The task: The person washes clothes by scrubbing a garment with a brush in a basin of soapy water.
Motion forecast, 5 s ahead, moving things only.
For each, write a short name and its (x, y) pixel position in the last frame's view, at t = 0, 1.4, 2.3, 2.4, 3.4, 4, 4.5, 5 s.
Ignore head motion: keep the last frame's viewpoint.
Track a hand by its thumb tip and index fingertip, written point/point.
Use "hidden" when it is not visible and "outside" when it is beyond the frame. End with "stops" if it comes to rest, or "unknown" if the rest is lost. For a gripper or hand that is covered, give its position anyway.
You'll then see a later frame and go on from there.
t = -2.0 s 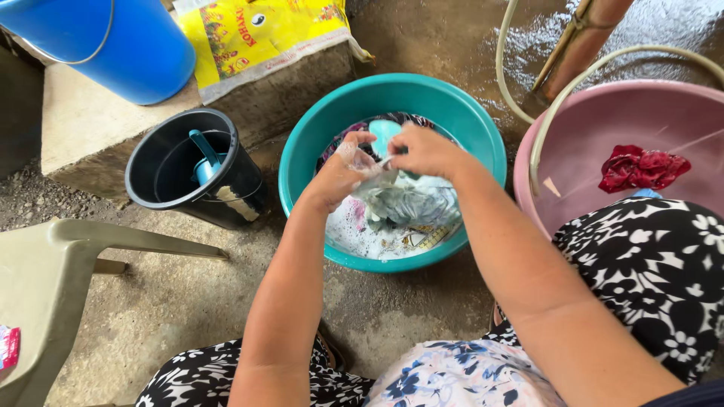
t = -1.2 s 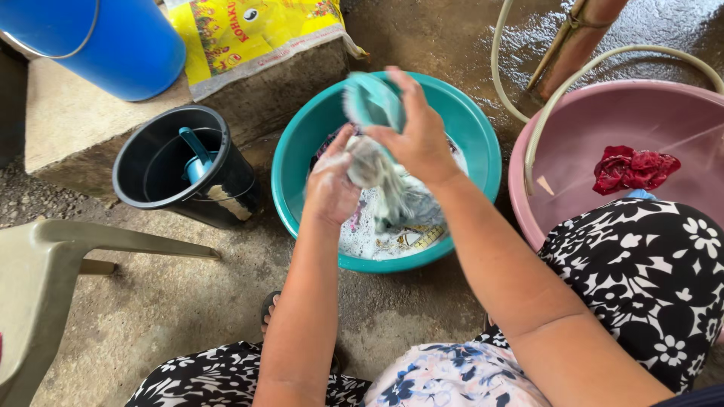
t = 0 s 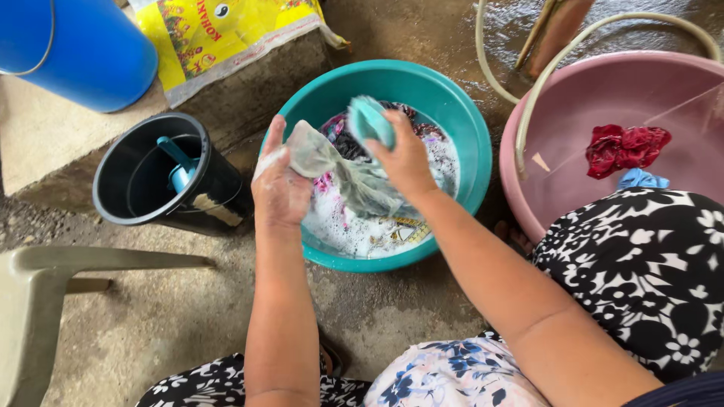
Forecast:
teal scrub brush with white bristles: (370, 123) (378, 102) (342, 154) (366, 151) (340, 155) (377, 228) (390, 180) (394, 192)
pale green-grey patterned garment: (348, 175) (394, 192) (312, 137) (327, 157) (321, 143) (309, 156) (338, 167) (364, 203)
left hand: (284, 151)/(281, 118) (377, 180)/(338, 141) (278, 151)/(267, 106) (271, 152)/(259, 111) (289, 143)/(281, 107) (244, 150)/(230, 103) (278, 164)/(262, 140) (300, 172)/(312, 140)
right hand: (367, 143)/(381, 115) (364, 141)/(372, 139) (338, 182)/(344, 138) (350, 169)/(363, 132) (327, 185)/(347, 137) (360, 202)/(355, 190) (388, 139)/(386, 154) (390, 148)/(379, 152)

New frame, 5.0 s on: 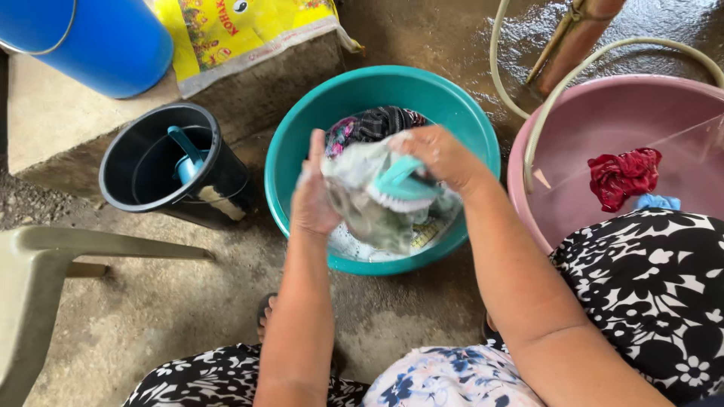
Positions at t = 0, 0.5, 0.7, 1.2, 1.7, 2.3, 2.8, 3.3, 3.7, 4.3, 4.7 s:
teal scrub brush with white bristles: (403, 185) (372, 126) (321, 170) (358, 113) (361, 120) (379, 166) (400, 161) (402, 136) (409, 135) (349, 172) (345, 113)
pale green-grey patterned garment: (371, 194) (384, 196) (384, 187) (376, 194) (351, 182) (350, 176) (388, 194) (404, 191) (403, 190) (314, 161) (346, 178)
left hand: (310, 156)/(322, 126) (341, 154)/(348, 125) (328, 145)/(343, 121) (341, 146)/(346, 115) (312, 145)/(300, 110) (310, 145)/(299, 103) (359, 184)/(342, 115) (366, 170)/(370, 130) (377, 174)/(373, 122) (295, 131)/(294, 108) (303, 128)/(304, 115)
right hand: (403, 141)/(390, 144) (379, 132)/(386, 109) (327, 207)/(328, 166) (351, 149)/(376, 110) (350, 151)/(378, 115) (406, 135)/(383, 129) (400, 120)/(392, 132) (415, 92)/(413, 105) (424, 89)/(415, 102) (338, 198)/(352, 160) (344, 142)/(366, 103)

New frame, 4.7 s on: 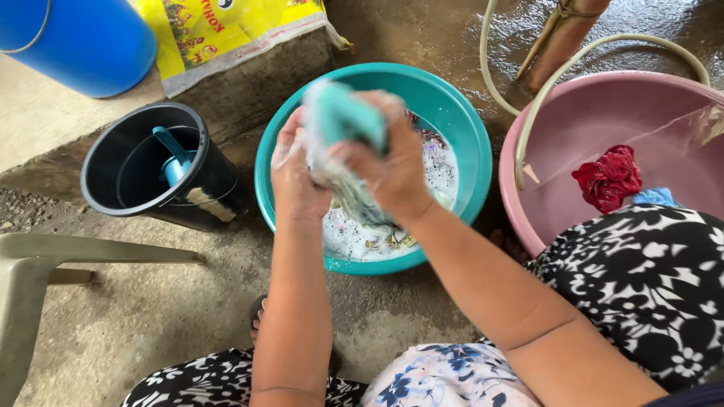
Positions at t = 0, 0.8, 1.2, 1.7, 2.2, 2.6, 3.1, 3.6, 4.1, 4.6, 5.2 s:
teal scrub brush with white bristles: (345, 119) (332, 187) (318, 158) (327, 144) (344, 118) (346, 203) (367, 205) (385, 157) (396, 145) (402, 142) (365, 191)
pale green-grey patterned garment: (345, 183) (325, 163) (411, 203) (341, 192) (355, 187) (317, 191) (387, 216) (399, 211) (404, 209) (399, 205) (338, 198)
left hand: (301, 134)/(302, 121) (286, 133)/(291, 111) (280, 132)/(275, 103) (287, 129)/(278, 95) (327, 138)/(315, 109) (281, 147)/(270, 114) (326, 142)/(327, 110) (366, 176)/(354, 123) (389, 191)/(380, 146) (368, 177)/(371, 137) (283, 157)/(284, 126)
right hand: (344, 148)/(365, 108) (314, 210)/(335, 164) (306, 181)/(328, 139) (315, 161)/(338, 130) (328, 132)/(350, 112) (351, 183)/(348, 190) (338, 170)/(334, 177) (383, 108)/(383, 128) (402, 88)/(396, 117) (423, 81)/(396, 108) (353, 207)/(371, 189)

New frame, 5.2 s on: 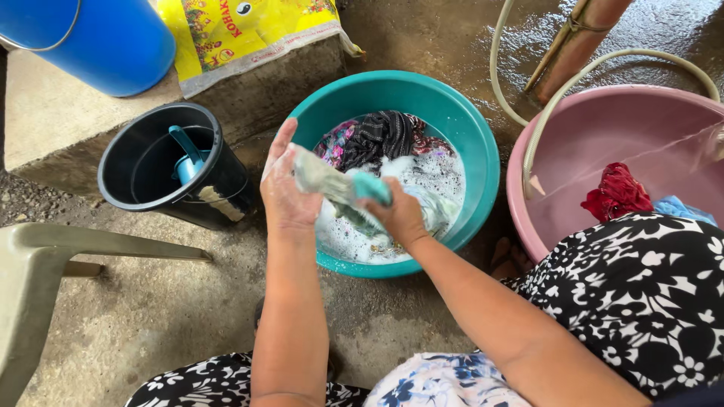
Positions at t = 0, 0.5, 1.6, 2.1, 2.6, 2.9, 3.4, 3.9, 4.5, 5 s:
teal scrub brush with white bristles: (369, 188) (354, 209) (376, 222) (456, 165) (447, 175) (424, 201) (343, 154) (326, 125) (343, 115) (363, 130)
pale green-grey patterned garment: (343, 192) (341, 175) (323, 163) (346, 161) (369, 185) (379, 205) (364, 207) (350, 200) (357, 196) (352, 199)
left hand: (291, 149)/(293, 119) (283, 145)/(281, 112) (289, 143)/(284, 98) (228, 159)/(215, 112) (300, 173)/(284, 132) (343, 169)/(325, 137) (324, 139)/(331, 122) (314, 141)/(317, 120) (313, 142)/(317, 114) (313, 150)/(302, 108)
right hand: (357, 202)/(375, 186) (345, 219)/(364, 193) (364, 192)/(351, 181) (470, 127)/(446, 129) (455, 140)/(430, 143) (426, 171)/(421, 178) (337, 178)/(355, 138) (327, 154)/(343, 117) (341, 137)/(356, 107) (355, 134)/(372, 115)

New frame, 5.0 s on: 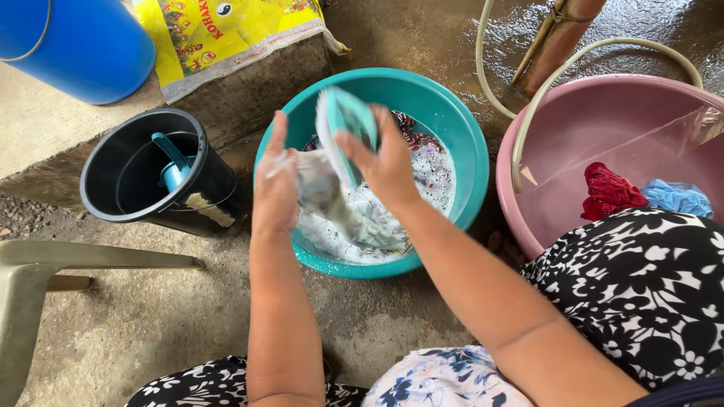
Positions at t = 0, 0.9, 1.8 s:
teal scrub brush with white bristles: (346, 133) (336, 170) (411, 141)
pale green-grey patterned garment: (339, 203) (320, 148) (353, 171)
left hand: (297, 156)/(283, 113) (292, 149)/(281, 108) (295, 161)/(301, 130)
right hand: (339, 139)/(355, 117) (325, 190)/(342, 156) (441, 100)/(403, 110)

